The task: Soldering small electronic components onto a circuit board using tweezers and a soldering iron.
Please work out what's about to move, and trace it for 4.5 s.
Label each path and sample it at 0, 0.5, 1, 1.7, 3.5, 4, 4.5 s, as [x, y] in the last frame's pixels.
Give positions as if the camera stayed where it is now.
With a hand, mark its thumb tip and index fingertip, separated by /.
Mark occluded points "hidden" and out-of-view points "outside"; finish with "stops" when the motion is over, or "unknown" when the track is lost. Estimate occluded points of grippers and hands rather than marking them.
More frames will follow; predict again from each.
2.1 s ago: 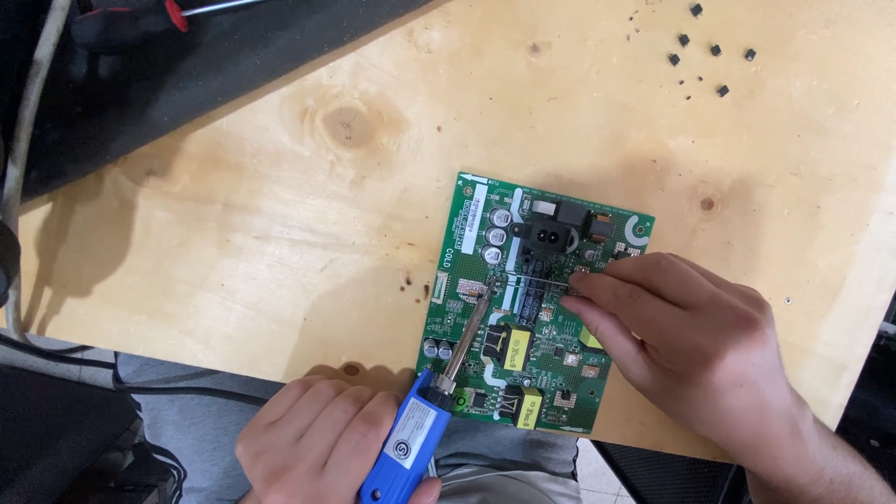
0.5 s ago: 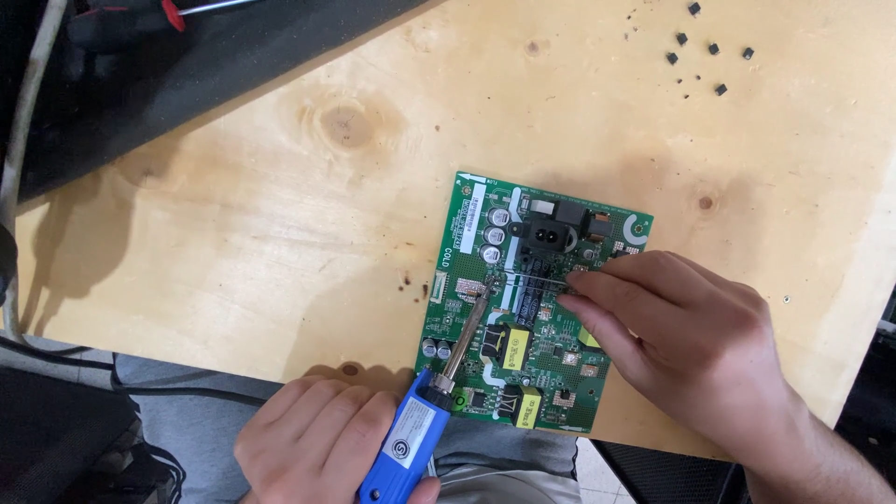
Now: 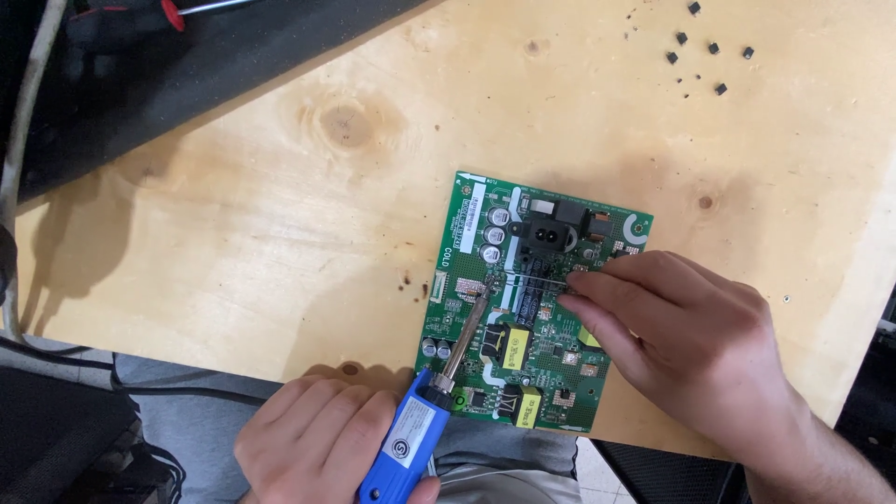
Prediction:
blue soldering iron: [424, 410] [424, 409] [413, 422] [422, 410] outside [245, 497] [369, 463]
left hand: [441, 486]/[400, 399] [441, 489]/[404, 392] [404, 440]/[387, 418] [436, 490]/[402, 401] outside unknown
right hand: [569, 301]/[579, 287] [569, 301]/[580, 288] [567, 300]/[577, 286] [568, 299]/[580, 289] [584, 296]/[593, 286] [582, 297]/[601, 282] [583, 288]/[597, 282]

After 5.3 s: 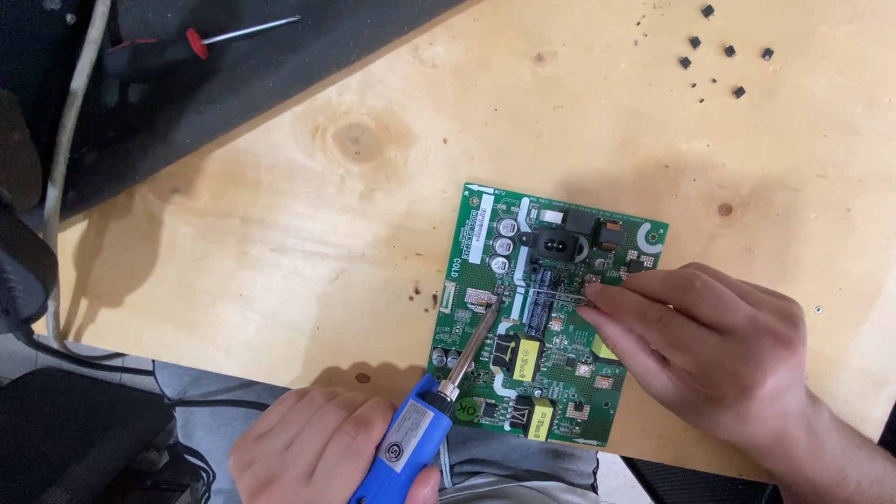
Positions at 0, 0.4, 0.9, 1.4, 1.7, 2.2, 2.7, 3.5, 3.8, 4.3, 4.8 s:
blue soldering iron: [424, 414] [424, 414] [419, 424] [422, 415] [414, 429] [221, 375] [421, 409] stops
curved metal tweezers: [585, 298] [585, 298] [585, 297] [586, 298] [586, 297] [599, 287] stops
left hand: [436, 459]/[396, 416] [434, 460]/[393, 417] [430, 475]/[385, 420] [430, 459]/[390, 418] [429, 482]/[380, 434] [129, 469]/[248, 407] [436, 445]/[403, 408] [433, 438]/[401, 400] [434, 438]/[401, 406] stops
right hand: [583, 312]/[597, 302] [584, 310]/[595, 302] [584, 314]/[596, 302] [585, 312]/[598, 301] [585, 310]/[596, 301] [598, 295]/[612, 283] stops

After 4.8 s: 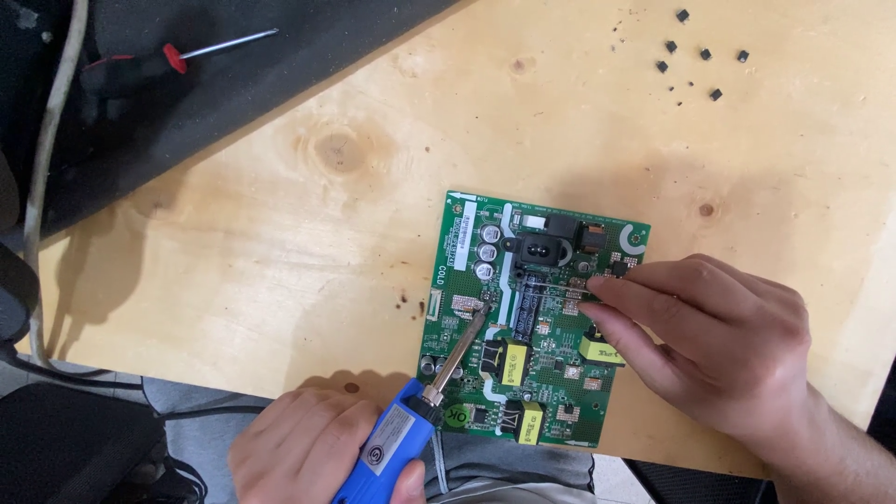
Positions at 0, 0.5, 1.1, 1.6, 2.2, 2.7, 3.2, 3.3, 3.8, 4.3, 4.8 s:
blue soldering iron: [409, 419] [407, 416] [406, 416] [414, 421] [413, 417] [413, 416] [408, 414] [407, 415] [333, 409] [304, 384] [305, 380]
curved metal tweezers: [588, 293] [589, 292] [589, 292] [589, 292] [589, 292] [588, 292] [588, 292] [588, 292] [619, 258] [722, 124] [693, 64]
left hand: [418, 448]/[390, 423] [414, 449]/[400, 405] [415, 449]/[395, 409] [424, 455]/[391, 425] [423, 450]/[395, 411] [425, 451]/[395, 412] [417, 449]/[395, 412] [416, 448]/[395, 415] [322, 466]/[344, 407] [247, 423]/[322, 408] [250, 406]/[322, 388]
right hand: [587, 303]/[600, 292] [588, 302]/[601, 291] [585, 302]/[601, 291] [588, 303]/[601, 292] [587, 304]/[600, 292] [587, 303]/[600, 292] [588, 305]/[601, 291] [587, 305]/[601, 291] [612, 267]/[630, 255] [713, 130]/[721, 128] [689, 67]/[693, 60]

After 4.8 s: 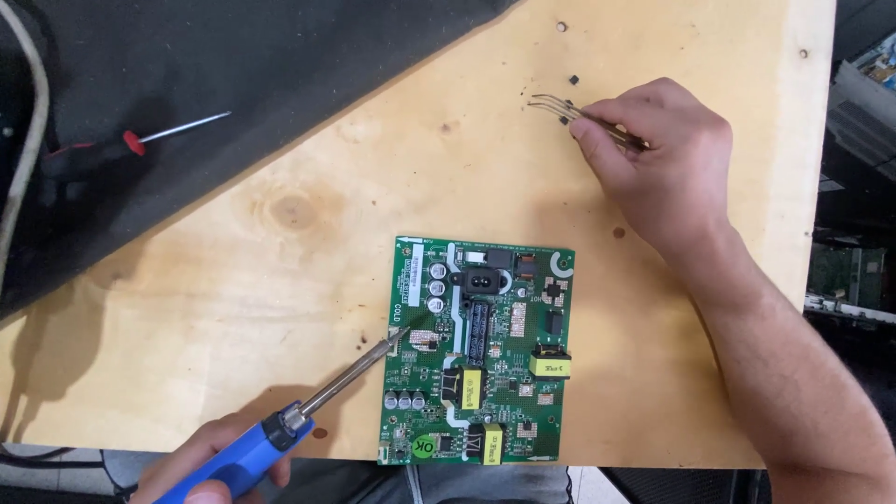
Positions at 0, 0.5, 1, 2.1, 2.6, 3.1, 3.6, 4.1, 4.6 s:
curved metal tweezers: [587, 119] [583, 100] [576, 101] [574, 110] [573, 110] [573, 111] [573, 111] [564, 133] [512, 338]
left hand: [220, 466]/[293, 441] [221, 477]/[300, 436] [225, 472]/[290, 440] [229, 474]/[296, 448] [229, 467]/[298, 441] [228, 473]/[296, 444] [227, 471]/[297, 448] [209, 483]/[293, 450] [223, 499]/[297, 448]
right hand: [585, 121]/[586, 116] [583, 100]/[586, 94] [577, 103]/[580, 98] [577, 115]/[581, 109] [576, 114]/[580, 106] [575, 115]/[576, 110] [577, 115]/[576, 112] [574, 137]/[569, 139] [513, 342]/[515, 338]

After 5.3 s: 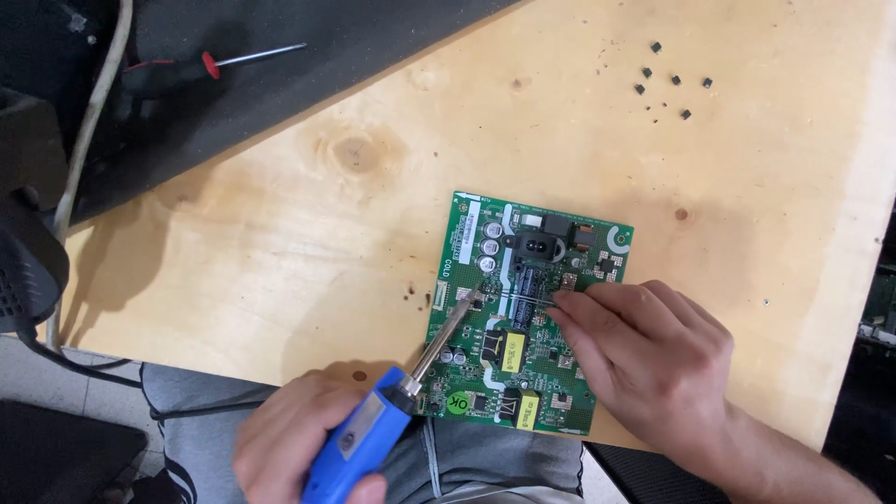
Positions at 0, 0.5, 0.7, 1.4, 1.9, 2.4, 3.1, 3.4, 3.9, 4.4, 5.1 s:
blue soldering iron: [384, 413] [320, 433] [465, 427] [565, 476] [354, 375] [355, 397] [368, 407] [376, 396] [378, 395] [375, 399] [404, 406]
curved metal tweezers: [554, 304] [566, 288] [570, 279] [571, 275] [572, 275] [564, 283] [543, 307] stops
left hand: [378, 482]/[380, 401] [341, 445]/[353, 425] [439, 441]/[462, 430] outside [377, 387]/[361, 364] [403, 443]/[343, 369] [368, 475]/[369, 384] [382, 457]/[379, 371] [383, 451]/[378, 370] [375, 462]/[380, 374] [406, 451]/[386, 403]
right hand: [557, 310]/[562, 306] [571, 287]/[576, 285] [580, 274]/[582, 277] [575, 279]/[583, 283] [577, 285]/[586, 274] [570, 290]/[573, 286] [545, 310]/[549, 308] [542, 312]/[548, 307] [544, 308]/[552, 308] stops

